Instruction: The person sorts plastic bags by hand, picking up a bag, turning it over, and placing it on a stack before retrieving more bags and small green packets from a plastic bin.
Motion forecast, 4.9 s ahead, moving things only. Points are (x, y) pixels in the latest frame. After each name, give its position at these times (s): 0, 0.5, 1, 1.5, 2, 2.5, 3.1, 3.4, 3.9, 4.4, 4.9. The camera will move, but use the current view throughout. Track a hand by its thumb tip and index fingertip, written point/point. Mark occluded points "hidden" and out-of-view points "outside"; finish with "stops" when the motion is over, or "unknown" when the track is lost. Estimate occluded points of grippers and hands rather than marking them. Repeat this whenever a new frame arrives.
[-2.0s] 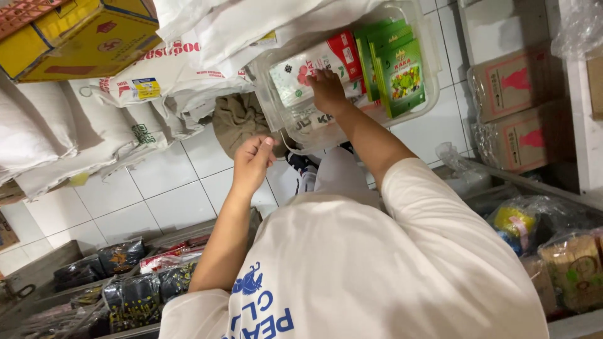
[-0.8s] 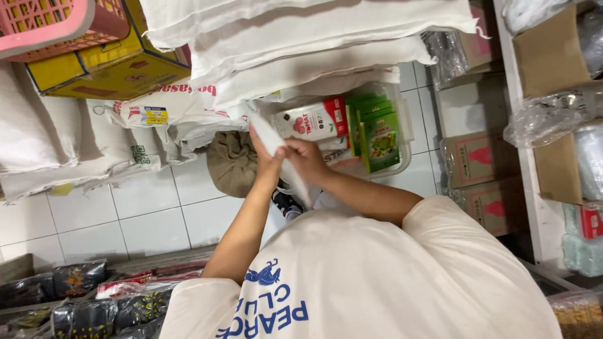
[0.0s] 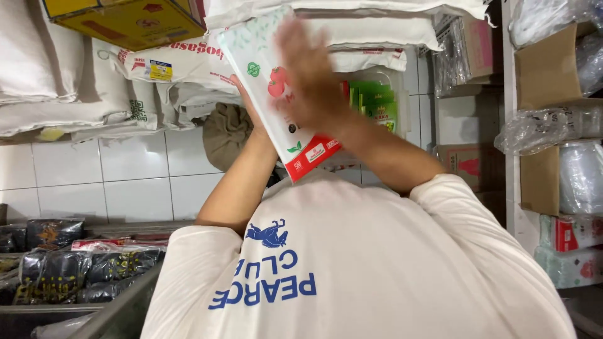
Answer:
white and red TOMAT plastic bag pack: (280, 94) (265, 80) (325, 75) (343, 69) (329, 76) (292, 87) (271, 85) (282, 97) (359, 106) (484, 152) (582, 175)
left hand: (229, 72)/(276, 40) (207, 64)/(255, 23) (323, 83)/(306, 37) (338, 93)/(321, 31) (322, 81)/(293, 4) (244, 69)/(282, 42) (231, 66)/(277, 58) (249, 78)/(292, 80) (317, 150)/(327, 147) (413, 183)/(424, 179) (488, 194)/(494, 192)
right hand: (269, 101)/(275, 40) (272, 157)/(260, 108) (324, 99)/(300, 37) (404, 74)/(338, 35) (379, 84)/(321, 51) (287, 98)/(294, 49) (249, 122)/(262, 63) (299, 82)/(312, 49) (398, 101)/(399, 78) (545, 151)/(561, 128) outside

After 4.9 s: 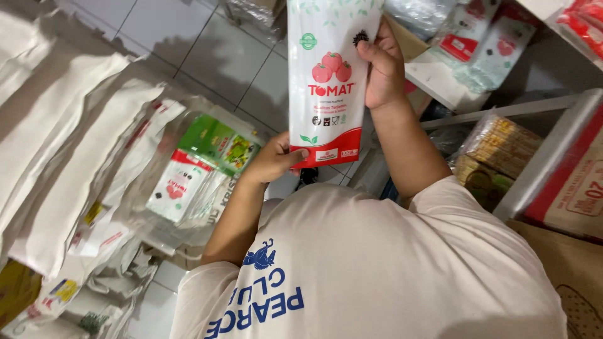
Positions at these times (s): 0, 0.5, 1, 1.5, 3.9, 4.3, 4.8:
white and red TOMAT plastic bag pack: (331, 77) (381, 35) outside outside outside outside outside
left hand: (306, 153)/(312, 141) (335, 112)/(343, 101) (331, 20)/(340, 13) outside outside outside outside
right hand: (362, 45)/(359, 16) (430, 0)/outside outside outside outside outside outside

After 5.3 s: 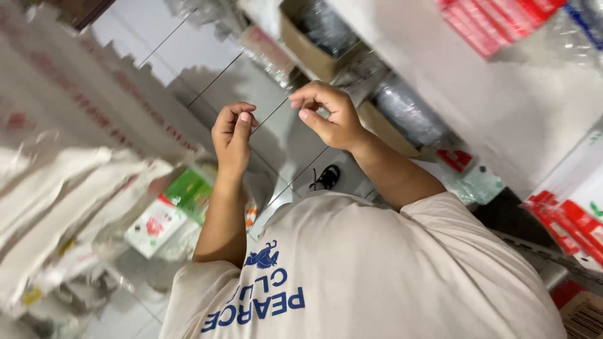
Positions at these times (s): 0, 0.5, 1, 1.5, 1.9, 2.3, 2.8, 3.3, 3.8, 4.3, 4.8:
white and red TOMAT plastic bag pack: (154, 226) (154, 226) (154, 226) (154, 226) (154, 226) (154, 226) (154, 226) (165, 217) (150, 239) outside outside
left hand: (245, 114)/(251, 110) (139, 262)/(147, 255) (105, 295)/(110, 287) (81, 285)/(88, 278) (39, 306)/(48, 297) (32, 318)/(41, 314) (56, 321)/(62, 316) (84, 336)/(91, 330) (90, 325)/(97, 321) outside outside
right hand: (302, 113)/(294, 101) (194, 233)/(181, 229) (126, 262)/(109, 265) (96, 257)/(82, 259) (71, 273)/(60, 273) (100, 251)/(94, 250) (154, 248)/(141, 238) (161, 244)/(145, 236) (134, 247)/(132, 241) outside outside

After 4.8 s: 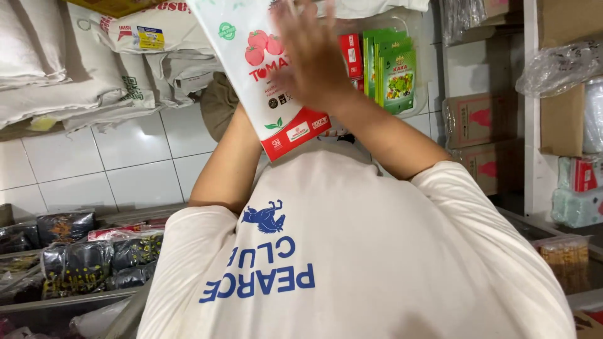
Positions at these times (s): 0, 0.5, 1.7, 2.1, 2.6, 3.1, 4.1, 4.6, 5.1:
white and red TOMAT plastic bag pack: (269, 66) (258, 61) (317, 53) (350, 35) (365, 18) (343, 32) (259, 47) (263, 41) (338, 46)
left hand: (248, 31)/(282, 5) (226, 17)/outside (315, 52)/(293, 2) (353, 29)/outside (368, 38)/outside (368, 67)/outside (194, 37)/(255, 0) (198, 20)/outside outside
right hand: (267, 75)/(275, 15) (240, 74)/(245, 12) (325, 65)/(296, 13) (415, 37)/outside (430, 7)/outside (391, 12)/outside (256, 108)/(256, 44) (309, 96)/(304, 81) (374, 115)/(365, 101)

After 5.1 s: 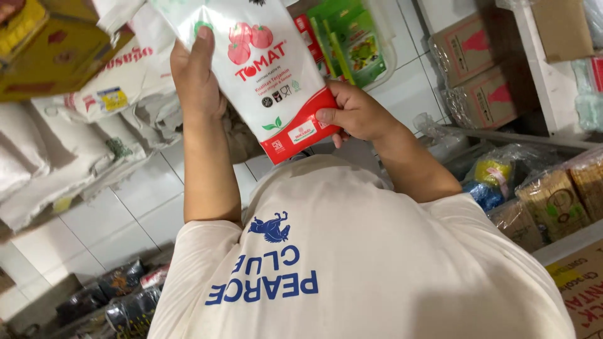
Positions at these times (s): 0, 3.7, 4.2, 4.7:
white and red TOMAT plastic bag pack: (259, 58) outside outside hidden
left hand: (204, 30)/(209, 11) outside outside outside
right hand: (320, 113)/(309, 101) outside outside outside

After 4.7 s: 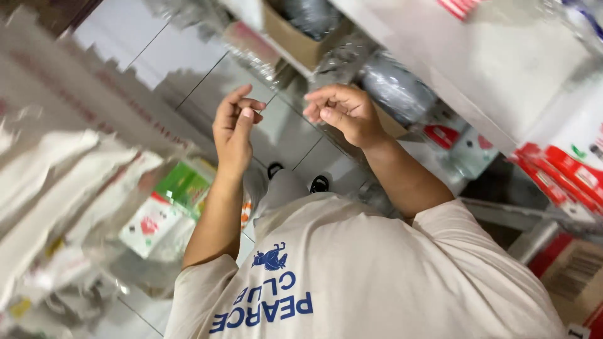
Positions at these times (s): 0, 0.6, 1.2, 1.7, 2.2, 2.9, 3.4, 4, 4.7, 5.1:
white and red TOMAT plastic bag pack: (151, 225) (151, 225) (151, 225) (151, 225) (151, 225) (147, 227) (61, 301) outside outside outside
left hand: (247, 109)/(246, 88) (95, 273)/(103, 269) (44, 324)/(45, 318) (45, 326)/(46, 317) outside outside/(61, 334) (60, 328)/(4, 333) outside outside outside
right hand: (324, 110)/(310, 98) (164, 230)/(157, 224) (112, 223)/(107, 223) (142, 248)/(139, 244) (137, 242)/(120, 233) (138, 249)/(138, 246) (66, 286)/(68, 290) outside outside outside

